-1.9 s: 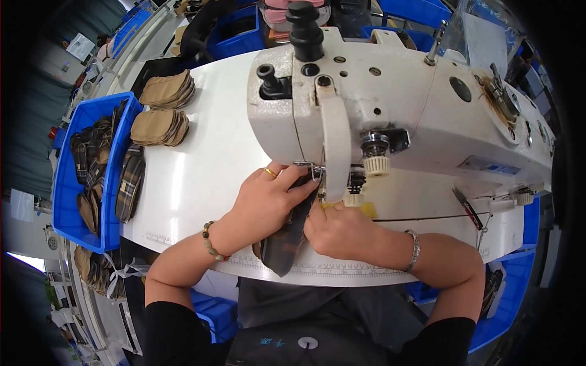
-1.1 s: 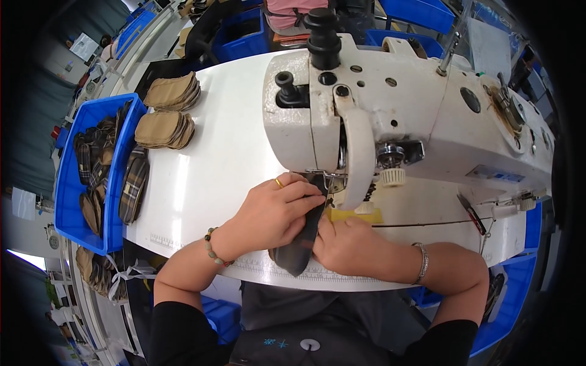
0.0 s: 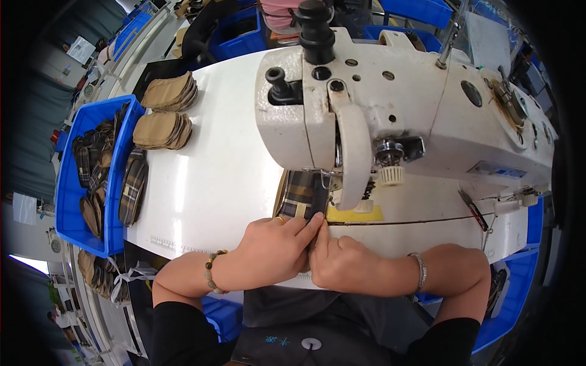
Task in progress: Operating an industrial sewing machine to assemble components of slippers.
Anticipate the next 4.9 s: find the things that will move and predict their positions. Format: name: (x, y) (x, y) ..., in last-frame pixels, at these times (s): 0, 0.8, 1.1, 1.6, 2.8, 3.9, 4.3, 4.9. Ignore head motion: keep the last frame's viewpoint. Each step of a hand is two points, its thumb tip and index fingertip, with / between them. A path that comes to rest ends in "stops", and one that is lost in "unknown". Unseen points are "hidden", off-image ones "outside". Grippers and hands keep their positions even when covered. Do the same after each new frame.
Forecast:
plaid slipper piece with tan lining: (302, 206) (304, 183) (304, 189) (307, 185) (308, 173) (301, 159) (304, 162) (305, 170)
left hand: (302, 247)/(320, 216) (315, 217)/(324, 191) (300, 232)/(315, 203) (310, 225)/(324, 199) (303, 188)/(311, 183) (309, 194)/(315, 186) (308, 207)/(316, 188) (310, 208)/(316, 196)
right hand: (329, 253)/(328, 235) (331, 239)/(334, 229) (331, 240)/(331, 224) (331, 239)/(333, 230) (337, 198)/(345, 201) (338, 199)/(347, 207) (338, 195)/(335, 185) (336, 223)/(337, 218)

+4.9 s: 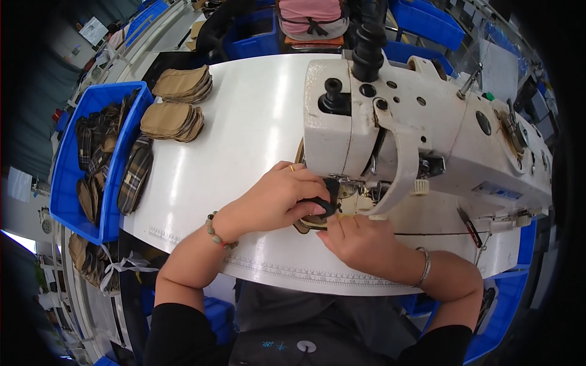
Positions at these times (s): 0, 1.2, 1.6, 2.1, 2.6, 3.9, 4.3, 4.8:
plaid slipper piece with tan lining: (315, 176) (315, 175) (313, 170) (313, 159) stops
left hand: (316, 213)/(324, 202) (314, 209)/(329, 197) (325, 193)/(329, 185) (329, 191)/(331, 184) (313, 192)/(294, 170) (322, 196)/(330, 187) stops
right hand: (339, 230)/(341, 225) (342, 226)/(337, 208) (346, 220)/(336, 199) (346, 204)/(344, 195) (349, 206)/(340, 193) (352, 214)/(342, 198) (345, 226)/(335, 205) (346, 223)/(337, 199)

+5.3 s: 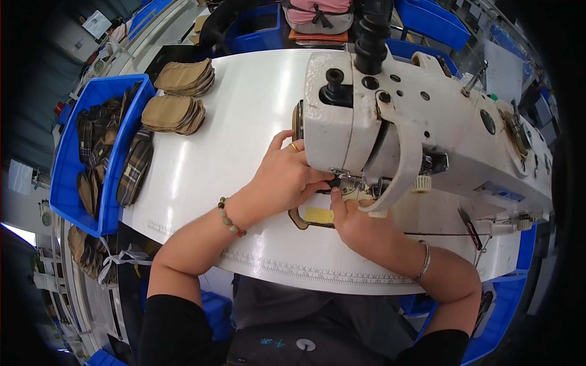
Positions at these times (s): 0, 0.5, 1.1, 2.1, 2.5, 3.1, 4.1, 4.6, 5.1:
plaid slipper piece with tan lining: (309, 148) (306, 146) (307, 146) (304, 148) (297, 149) (285, 158) (284, 168) (281, 176) (283, 181)
left hand: (323, 189)/(329, 179) (327, 184)/(332, 171) (328, 185)/(332, 172) (325, 185)/(328, 174) (325, 183)/(329, 168) (327, 180)/(331, 166) (326, 176)/(323, 163) (328, 178)/(325, 171) (319, 191)/(321, 181)
right hand: (348, 214)/(338, 190) (347, 216)/(336, 193) (345, 205)/(339, 189) (344, 215)/(333, 190) (344, 210)/(335, 188) (343, 221)/(338, 206) (333, 224)/(329, 208) (330, 227)/(332, 217) (336, 220)/(337, 215)

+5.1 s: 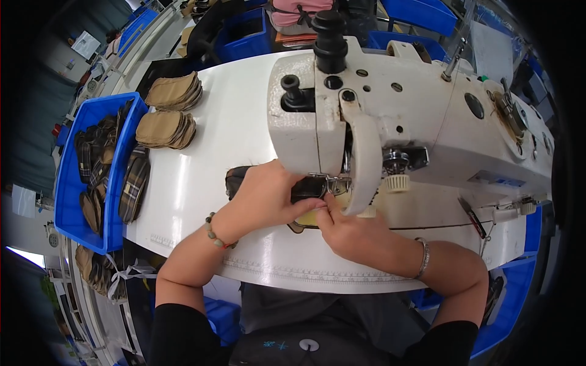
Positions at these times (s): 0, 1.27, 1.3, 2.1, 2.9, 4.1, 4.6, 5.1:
plaid slipper piece with tan lining: (275, 187) (274, 184) (274, 185) (283, 201) (281, 214) (297, 230) stops
left hand: (311, 194)/(312, 183) (311, 200)/(320, 194) (311, 200)/(320, 194) (302, 200)/(314, 188) (308, 199)/(317, 184) (309, 203)/(322, 196) (312, 205)/(327, 194) (313, 202)/(322, 192)
right hand: (332, 221)/(332, 216) (330, 226)/(329, 218) (330, 226)/(329, 218) (335, 219)/(331, 210) (333, 217)/(329, 211) (330, 237)/(324, 212) stops

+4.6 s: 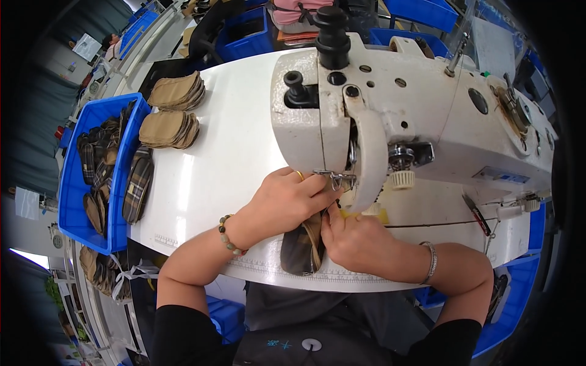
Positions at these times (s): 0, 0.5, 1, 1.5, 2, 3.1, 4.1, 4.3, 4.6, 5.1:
plaid slipper piece with tan lining: (303, 229) (303, 227) (303, 227) (310, 221) (310, 212) (311, 215) (304, 201) (304, 200) (307, 193) (313, 181)
left hand: (317, 203)/(332, 192) (318, 200)/(327, 190) (320, 200)/(326, 194) (328, 228)/(321, 219) (308, 224)/(325, 212) (315, 238)/(332, 225) (307, 229)/(322, 210) (308, 228)/(320, 215) (319, 228)/(328, 220) (322, 211)/(328, 203)
right hand: (336, 236)/(330, 215) (338, 239)/(332, 216) (338, 240)/(336, 219) (342, 238)/(336, 215) (338, 255)/(336, 235) (339, 263)/(345, 253) (343, 241)/(339, 227) (343, 242)/(340, 227) (338, 248)/(340, 235) (339, 237)/(333, 221)

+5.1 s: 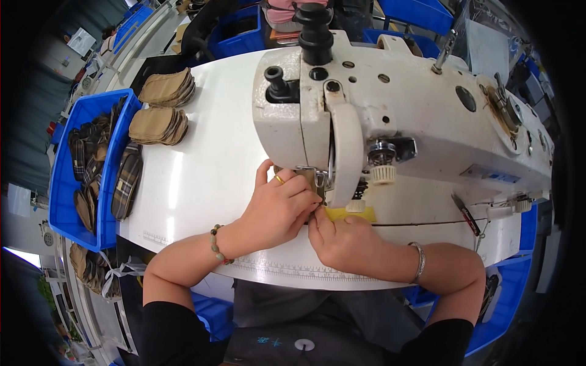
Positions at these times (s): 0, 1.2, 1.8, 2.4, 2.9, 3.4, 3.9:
plaid slipper piece with tan lining: (300, 179) (295, 172) (282, 159) (279, 157) (277, 150) (280, 148) (276, 153)
left hand: (309, 209)/(315, 201) (290, 206)/(313, 186) (296, 206)/(314, 182) (293, 199)/(304, 182) (299, 194)/(304, 188) (298, 189)/(303, 182) (302, 192)/(306, 186)
right hand: (326, 236)/(320, 219) (325, 226)/(315, 205) (326, 218)/(319, 203) (333, 210)/(326, 201) (332, 194)/(328, 184) (343, 200)/(327, 181) (340, 202)/(329, 184)

